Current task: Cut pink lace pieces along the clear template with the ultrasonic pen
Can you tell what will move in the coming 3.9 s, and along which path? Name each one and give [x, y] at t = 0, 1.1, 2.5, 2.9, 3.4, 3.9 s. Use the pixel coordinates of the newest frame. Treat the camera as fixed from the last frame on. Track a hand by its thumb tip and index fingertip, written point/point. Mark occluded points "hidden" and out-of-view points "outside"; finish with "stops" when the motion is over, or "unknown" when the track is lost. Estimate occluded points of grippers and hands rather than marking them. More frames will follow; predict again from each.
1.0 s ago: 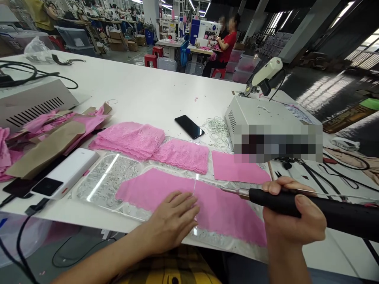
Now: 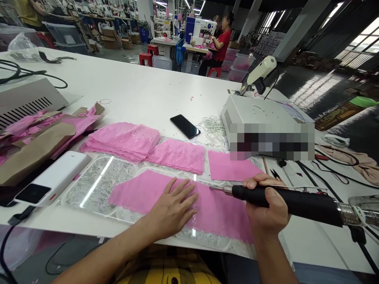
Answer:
black ultrasonic pen: [287, 202] [313, 213] outside [377, 254] outside outside
left hand: [195, 209]/[198, 196] [192, 206]/[199, 195] stops
right hand: [266, 190]/[262, 186] [293, 200]/[287, 196] [347, 236]/[337, 225] [346, 235]/[336, 225] [371, 257]/[358, 244] outside

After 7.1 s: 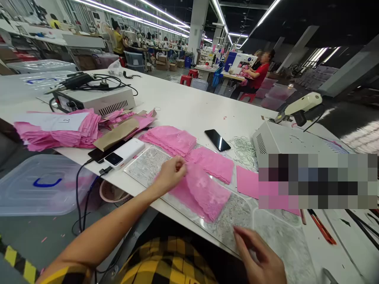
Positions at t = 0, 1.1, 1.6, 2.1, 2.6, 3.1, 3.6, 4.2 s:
long pink layered lace panel: [201, 192] [189, 192] [200, 175] [170, 141] [169, 136] stops
sheer pink lace piece: [212, 163] [212, 163] [209, 161] [207, 160] [204, 158] [208, 160] [202, 164] [187, 189]
left hand: [187, 166]/[187, 169] [156, 182]/[160, 181] [165, 151]/[166, 156] [151, 126]/[151, 129] [181, 154]/[182, 153] [193, 150]/[193, 153] [175, 164]/[174, 169] [163, 175]/[165, 177]
right hand: [232, 233]/[230, 227] [209, 221]/[206, 215] [221, 174]/[225, 180] [188, 143]/[188, 146] [214, 170]/[214, 169] [212, 170]/[215, 166] [217, 183]/[209, 181] [206, 211]/[204, 208]

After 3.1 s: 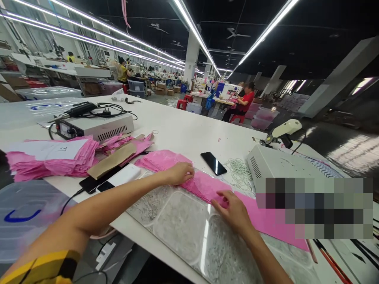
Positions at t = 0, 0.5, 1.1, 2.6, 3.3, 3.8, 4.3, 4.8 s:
sheer pink lace piece: [206, 187] [201, 193] [186, 224] [190, 224] stops
sheer pink lace piece: hidden hidden [208, 192] [204, 188] [216, 189] [279, 258] [293, 281] outside
left hand: [191, 176]/[191, 179] [173, 193]/[172, 198] [159, 206]/[162, 208] [193, 180]/[191, 183] [225, 199]/[213, 192] [234, 242]/[232, 239] [241, 274]/[246, 260] [245, 218]/[244, 219]
right hand: [211, 198]/[214, 194] [217, 213]/[209, 211] [207, 253]/[204, 249] [206, 195]/[208, 189] [229, 171]/[227, 171] [313, 274]/[307, 270] outside [302, 273]/[298, 270]

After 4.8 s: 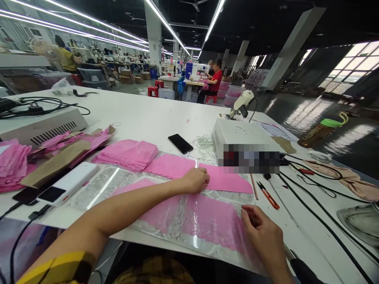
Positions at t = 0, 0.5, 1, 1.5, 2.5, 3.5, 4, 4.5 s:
plain pink fabric piece: [225, 180] [225, 181] [224, 179] [214, 204] [219, 219] [218, 217] [200, 221] [200, 221]
plain pink fabric piece: hidden hidden [224, 179] [214, 204] [219, 218] [217, 216] [213, 212] [150, 207]
left hand: [205, 185]/[205, 187] [206, 184]/[204, 186] [210, 182]/[210, 176] [196, 201]/[194, 204] [203, 235]/[201, 229] [210, 230]/[208, 234] [210, 218]/[206, 224] [167, 184]/[161, 193]
right hand: [242, 212]/[242, 211] [239, 205]/[237, 204] [223, 191]/[223, 184] [235, 219]/[232, 217] [245, 247]/[239, 240] [232, 243]/[233, 234] [231, 215]/[224, 209] [157, 201]/[147, 196]

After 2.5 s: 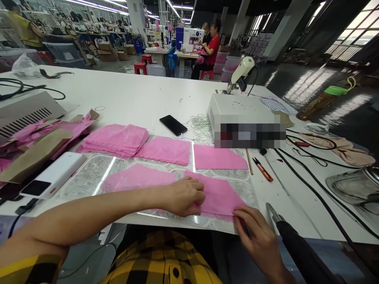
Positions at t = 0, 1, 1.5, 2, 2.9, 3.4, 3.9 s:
plain pink fabric piece: [213, 196] [211, 194] [208, 191] [147, 193] [151, 191] [151, 191] [148, 191]
left hand: [197, 212]/[196, 207] [204, 207]/[203, 211] [204, 197]/[200, 202] [158, 169]/[153, 178] [138, 173]/[135, 178] [134, 177]/[127, 182] [129, 177]/[125, 183]
right hand: [238, 218]/[233, 213] [226, 217]/[227, 209] [225, 192]/[218, 187] [147, 186]/[135, 183] [171, 204]/[171, 207] [173, 181]/[177, 186] [163, 190]/[165, 189]

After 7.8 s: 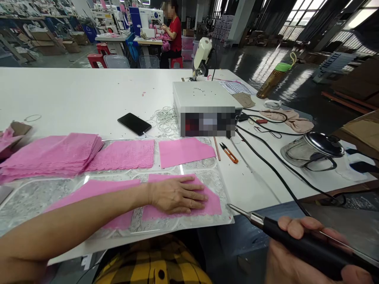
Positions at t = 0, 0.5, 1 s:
right hand: [347, 255]/[316, 214] [329, 264]/[320, 198] [319, 249]/[308, 230]

